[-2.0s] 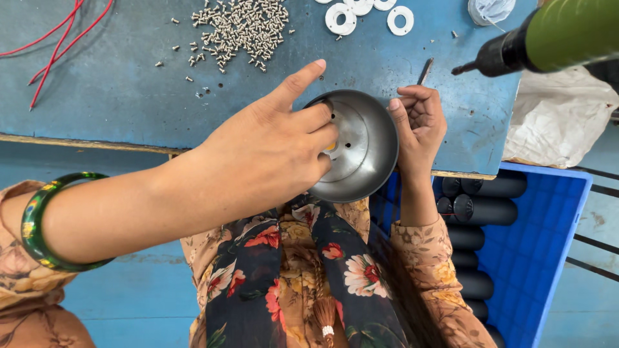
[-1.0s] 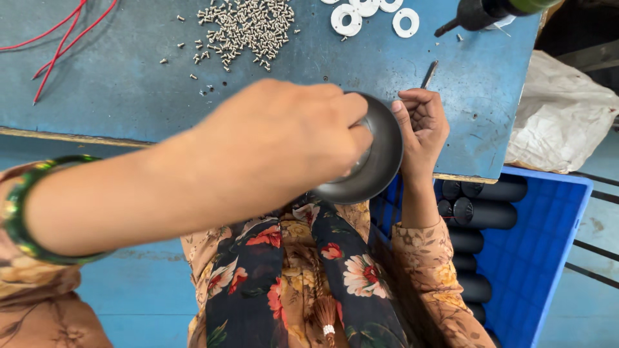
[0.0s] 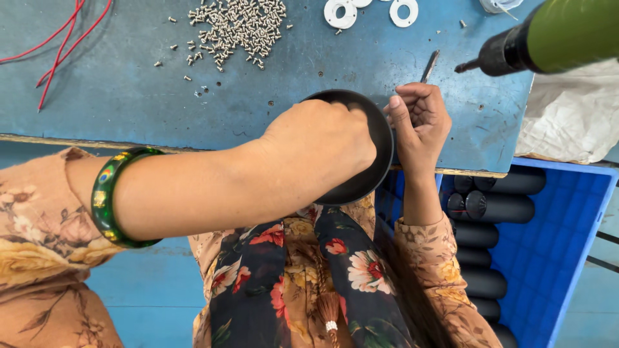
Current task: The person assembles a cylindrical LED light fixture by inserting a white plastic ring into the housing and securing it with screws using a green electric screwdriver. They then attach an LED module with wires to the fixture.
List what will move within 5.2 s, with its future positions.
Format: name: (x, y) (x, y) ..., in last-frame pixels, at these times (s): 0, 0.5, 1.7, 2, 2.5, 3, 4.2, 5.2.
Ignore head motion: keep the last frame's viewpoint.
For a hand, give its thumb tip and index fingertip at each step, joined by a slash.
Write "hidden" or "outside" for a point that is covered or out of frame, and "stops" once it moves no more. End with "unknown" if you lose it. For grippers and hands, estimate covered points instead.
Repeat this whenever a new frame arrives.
black cylindrical housing with LED: (372, 155) (367, 154) (354, 130) (346, 133) (335, 131) stops
green electric screwdriver: (556, 37) (556, 37) (556, 37) (556, 37) (556, 37) outside (510, 114) (564, 126)
white plastic ring: hidden hidden (336, 137) (330, 142) (322, 146) stops
small silver screw: hidden hidden hidden hidden (214, 104) (232, 140) (247, 185) (306, 153)
left hand: (328, 156)/(331, 147) (327, 151)/(332, 142) (200, 75)/(190, 72) (197, 77)/(192, 77) (207, 103)/(199, 90) (231, 147)/(205, 124) (259, 175)/(218, 143) (275, 206)/(248, 173)
right hand: (393, 97)/(401, 91) (394, 96)/(401, 90) (413, 91)/(415, 82) (400, 100)/(406, 90) (571, 55)/(605, 13) unknown

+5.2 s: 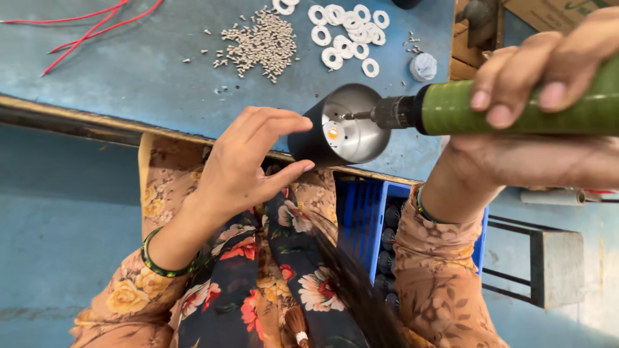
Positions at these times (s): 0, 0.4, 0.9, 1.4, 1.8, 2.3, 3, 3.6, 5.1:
black cylindrical housing with LED: (339, 126) (353, 126) (343, 130) (343, 130) (341, 130) (346, 136) (345, 133) (343, 132) (343, 128)
green electric screwdriver: (488, 106) (515, 76) (528, 81) (533, 76) (525, 71) (542, 31) (535, 23) (521, 21) (469, 178)
left hand: (309, 162)/(303, 122) (335, 188)/(331, 158) (313, 186)/(319, 150) (312, 162)/(307, 151) (317, 152)/(307, 149) (313, 154)/(307, 149) (312, 152)/(307, 147) (307, 150)/(305, 147) (301, 178)/(308, 171)
right hand: outside/(571, 88) (593, 125)/(497, 49) (578, 135)/(454, 88) (552, 126)/(454, 60) (543, 121)/(445, 54) (567, 86)/(439, 33) (550, 77)/(423, 25) (543, 77)/(421, 20) outside/(568, 201)

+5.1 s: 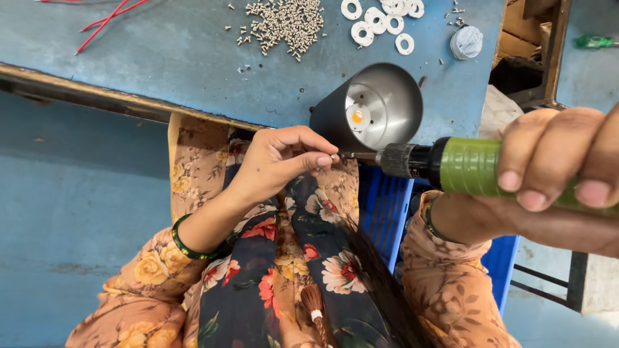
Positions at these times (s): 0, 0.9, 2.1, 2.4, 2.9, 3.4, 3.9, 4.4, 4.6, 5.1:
black cylindrical housing with LED: (368, 110) (368, 110) (397, 126) (397, 127) (403, 126) (407, 127) (394, 128) (393, 127) (393, 125) (389, 129)
green electric screwdriver: (488, 166) (507, 162) (526, 151) (520, 146) (517, 108) (518, 107) (541, 115) (535, 109) (535, 106) (520, 87)
white plastic ring: (358, 117) (358, 117) hidden hidden hidden hidden (371, 131) stops
small silver screw: (337, 157) (360, 146) hidden hidden hidden hidden hidden hidden hidden hidden
left hand: (324, 158)/(331, 151) (334, 164)/(348, 113) (341, 134)/(337, 138) (340, 140)/(337, 143) (350, 151)/(354, 145) (346, 153)/(355, 150) (350, 165)/(398, 106) (355, 166)/(395, 108) (356, 166)/(393, 107) (357, 170)/(406, 89)
right hand: outside/(595, 193) outside outside/(594, 132) outside/(585, 122) outside/(578, 94) outside/(566, 94) outside/(583, 74) outside/(562, 69) outside/(557, 72) (572, 146)/(550, 45)

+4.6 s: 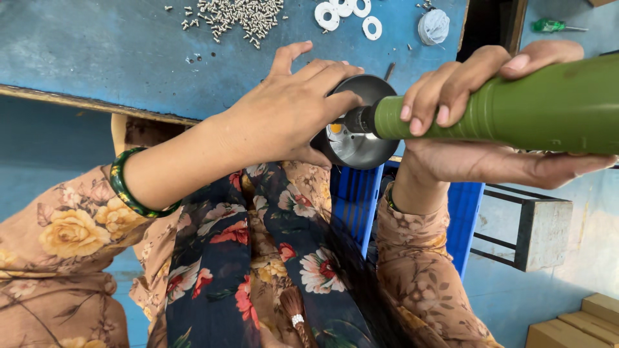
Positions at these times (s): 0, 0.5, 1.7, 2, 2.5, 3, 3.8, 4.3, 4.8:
black cylindrical housing with LED: (358, 122) (354, 125) (354, 122) (354, 122) (346, 89) outside outside outside outside
green electric screwdriver: (493, 112) (480, 94) (494, 112) (545, 104) outside stops
white plastic ring: (336, 130) (335, 130) (333, 127) (331, 125) (329, 104) hidden hidden hidden hidden
left hand: (323, 165)/(358, 103) (324, 169)/(369, 85) (339, 174)/(349, 70) (336, 173)/(345, 71) (334, 137)/(320, 17) unknown
right hand: (614, 176)/(515, 76) (527, 156)/(508, 47) (535, 80)/(610, 35) (582, 62)/outside (429, 84)/(441, 64) (400, 76)/(405, 65) (390, 69)/(389, 65) (386, 63)/(383, 64) (373, 63)/(371, 67)

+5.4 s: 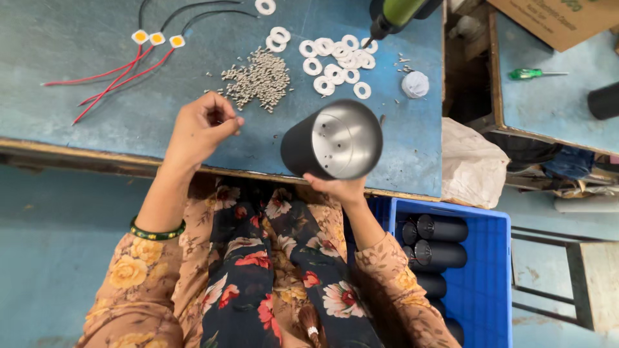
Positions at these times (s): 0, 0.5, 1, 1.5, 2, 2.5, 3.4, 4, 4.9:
empty black cylindrical housing: (332, 141) (325, 124) (324, 126) (312, 117) (301, 86) stops
LED module with red and black wires: (177, 42) (182, 38) (205, 98) (230, 166) (298, 178) (323, 180) stops
left hand: (248, 119)/(238, 113) (189, 38)/(177, 27) unknown
right hand: (309, 180)/(329, 143) (309, 160)/(334, 129) (304, 160)/(335, 129) (286, 164)/(314, 120) (375, 120)/(390, 108) (416, 86)/(419, 85) (426, 83)/(427, 83) (438, 82)/(438, 81) (434, 82)/(436, 81)

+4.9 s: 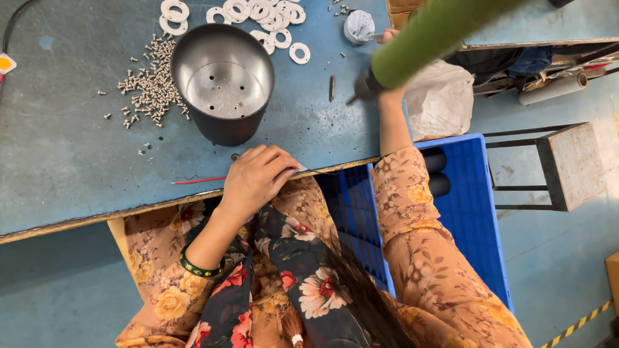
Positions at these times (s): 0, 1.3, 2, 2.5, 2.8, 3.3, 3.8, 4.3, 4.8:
LED module with red and black wires: (300, 168) (275, 159) (294, 154) stops
small paste applicator stick: (373, 37) hidden (317, 145) (310, 153) (309, 154) (306, 154) (306, 147) (311, 151) (326, 144)
left hand: (294, 171)/(291, 166) (268, 161)/(264, 155) (285, 157)/(277, 156) stops
right hand: (387, 21)/(389, 18) (384, 14)/(379, 9) (341, 146)/(338, 143) (329, 152)/(327, 149) (326, 154)/(324, 151) (321, 155)/(319, 152) (322, 151)/(320, 148) (327, 153)/(326, 151) (342, 149)/(341, 145)

